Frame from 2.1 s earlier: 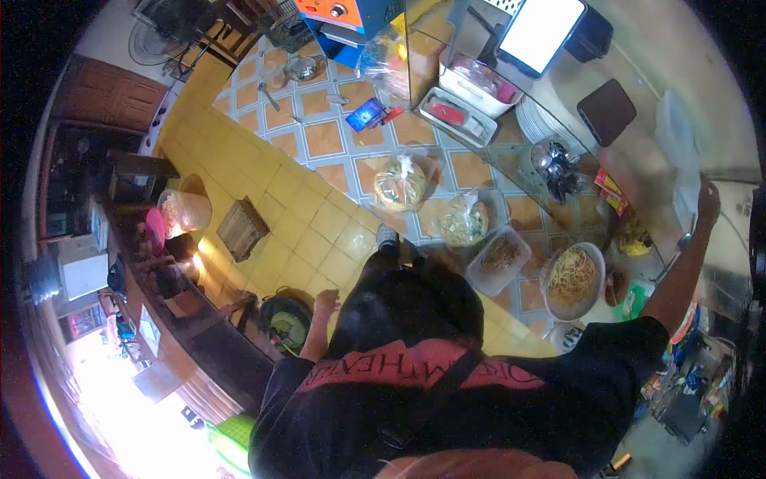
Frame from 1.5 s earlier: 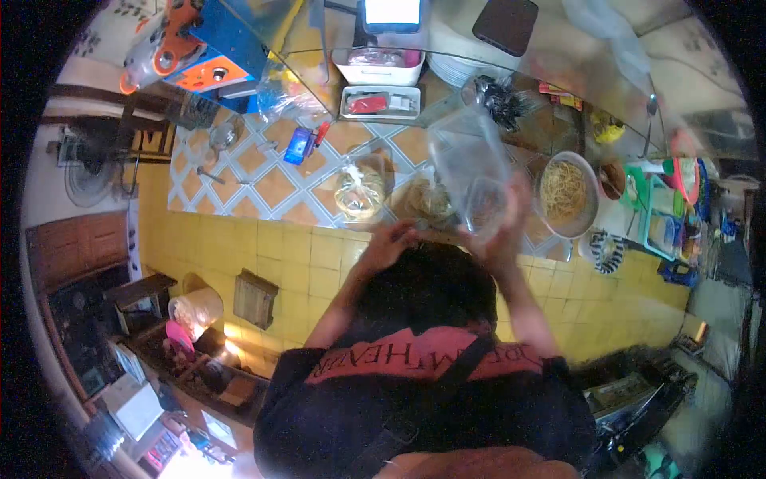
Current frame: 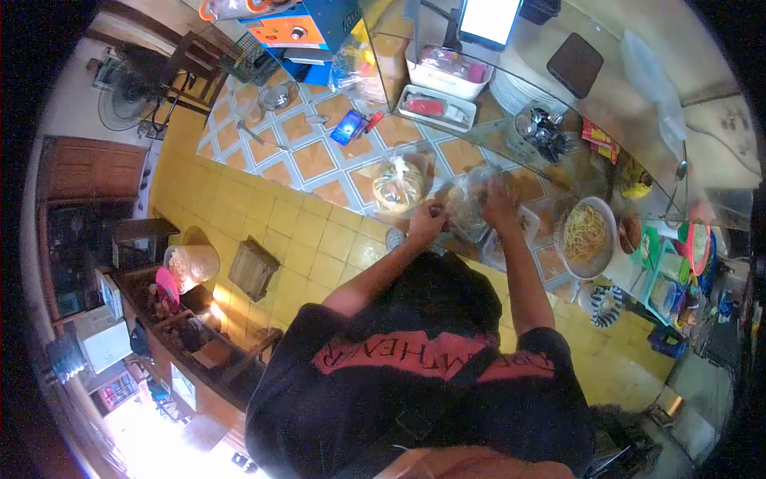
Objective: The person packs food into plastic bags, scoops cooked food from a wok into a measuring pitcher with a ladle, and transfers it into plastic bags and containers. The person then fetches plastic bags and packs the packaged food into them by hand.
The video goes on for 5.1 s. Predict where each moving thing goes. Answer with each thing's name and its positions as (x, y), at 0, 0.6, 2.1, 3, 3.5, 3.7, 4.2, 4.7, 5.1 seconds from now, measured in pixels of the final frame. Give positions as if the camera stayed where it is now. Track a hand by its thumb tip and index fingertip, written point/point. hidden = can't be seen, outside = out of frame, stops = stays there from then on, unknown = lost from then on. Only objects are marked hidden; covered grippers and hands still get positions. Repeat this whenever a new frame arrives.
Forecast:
clear plastic container lid: (670, 117) (670, 117) (674, 125) (535, 125) (391, 185) (386, 187) (393, 181) stops
left hand: (448, 209)/(442, 207) (445, 204)/(439, 205) (376, 260)/(370, 259) (412, 233)/(403, 211) (388, 215)/(396, 207) (384, 205)/(389, 199) (381, 196)/(372, 193) stops
right hand: (485, 197)/(495, 173) (476, 187)/(480, 167) (674, 89)/(669, 87) (510, 202)/(553, 152) (394, 210)/(390, 180) (382, 183)/(377, 156) (389, 168)/(397, 144) (390, 173)/(397, 142) (381, 177)/(392, 142)

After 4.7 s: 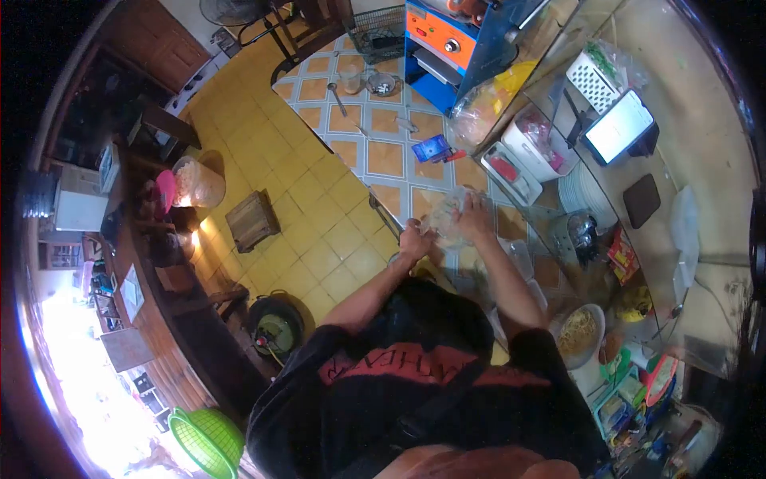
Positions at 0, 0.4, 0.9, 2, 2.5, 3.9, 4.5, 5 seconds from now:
clear plastic container lid: (517, 259) (517, 259) (517, 259) (506, 271) (531, 305) (531, 309) (530, 299) hidden
clear container with bagged greens: (516, 261) (516, 261) (516, 261) (503, 274) (528, 308) (529, 312) (529, 302) hidden
clear container with brown food: (534, 299) (534, 299) (534, 299) (534, 299) (534, 299) (525, 321) hidden hidden
left hand: (433, 228)/(416, 219) (434, 226)/(420, 219) (440, 227)/(414, 217) (496, 288)/(491, 277) (517, 337)/(517, 307) (519, 314)/(516, 302) (337, 287)/(337, 287) (282, 327)/(283, 326)
right hand: (453, 208)/(471, 186) (444, 208)/(467, 183) (456, 206)/(475, 188) (523, 242)/(520, 247) (543, 287)/(545, 290) (540, 318)/(535, 316) (446, 195)/(460, 181) (440, 196)/(463, 183)

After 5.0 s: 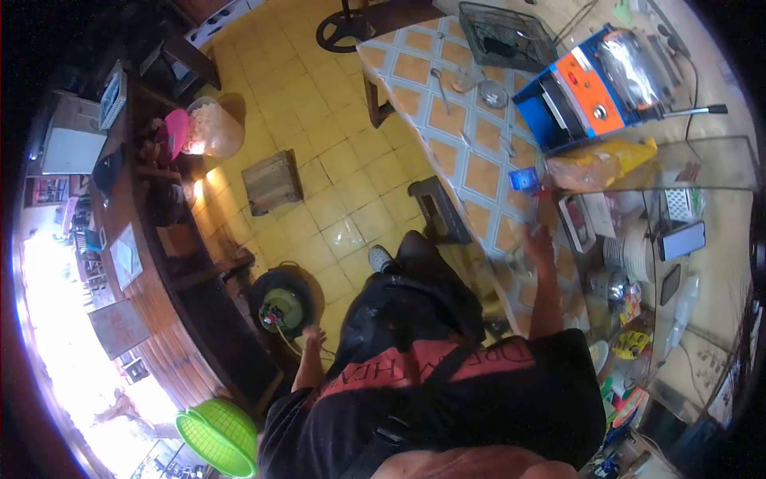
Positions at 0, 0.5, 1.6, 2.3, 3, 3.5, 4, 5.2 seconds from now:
translucent plastic carrier bag: hidden hidden hidden (104, 85) (111, 102) (98, 96) (102, 67) (180, 54)
left hand: (316, 318)/(315, 317) (314, 198)/(312, 201) (186, 124)/(192, 132) (163, 97)/(168, 103) (236, 55)/(238, 55) (112, 86)/(107, 96) (96, 78)/(94, 97) (203, 43)/(205, 47)
right hand: (522, 227)/(541, 219) (473, 132)/(480, 130) (223, 45)/(224, 46) (108, 86)/(106, 89) (107, 108)/(108, 110) (93, 100)/(95, 100) (89, 82)/(92, 82) (187, 46)/(184, 55)

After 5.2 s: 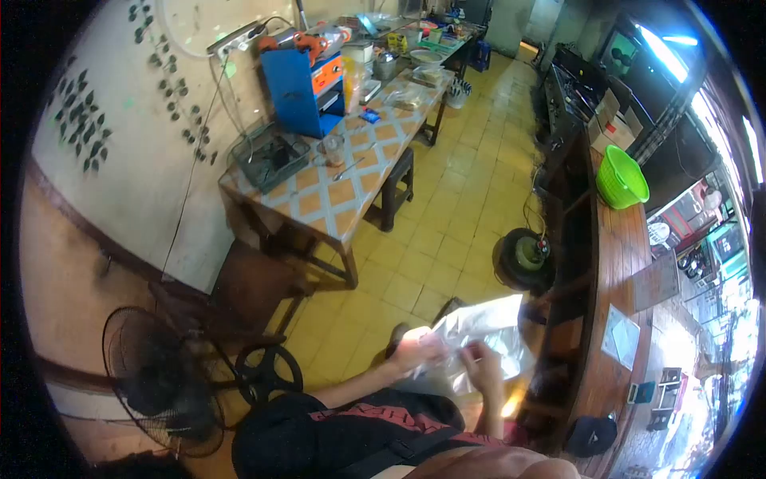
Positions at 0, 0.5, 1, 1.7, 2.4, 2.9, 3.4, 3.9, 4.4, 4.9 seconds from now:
translucent plastic carrier bag: (476, 342) (479, 199) (485, 135) (476, 100) (441, 69) (422, 64) (414, 75) (407, 69) (402, 79) (406, 79)
left hand: (442, 345)/(442, 341) (448, 181)/(449, 178) (472, 130)/(470, 127) (453, 103)/(457, 104) (431, 81)/(422, 77) (424, 80)/(405, 71) (420, 78)/(412, 70) (414, 77)/(402, 76) (408, 93)/(393, 94) (412, 84)/(395, 88)
right hand: (463, 347)/(472, 344) (507, 212)/(508, 212) (510, 149)/(515, 144) (490, 95)/(487, 94) (454, 66)/(447, 62) (425, 60)/(420, 59) (406, 85)/(398, 85) (409, 74)/(400, 72) (409, 76)/(402, 76) (435, 59)/(431, 56)

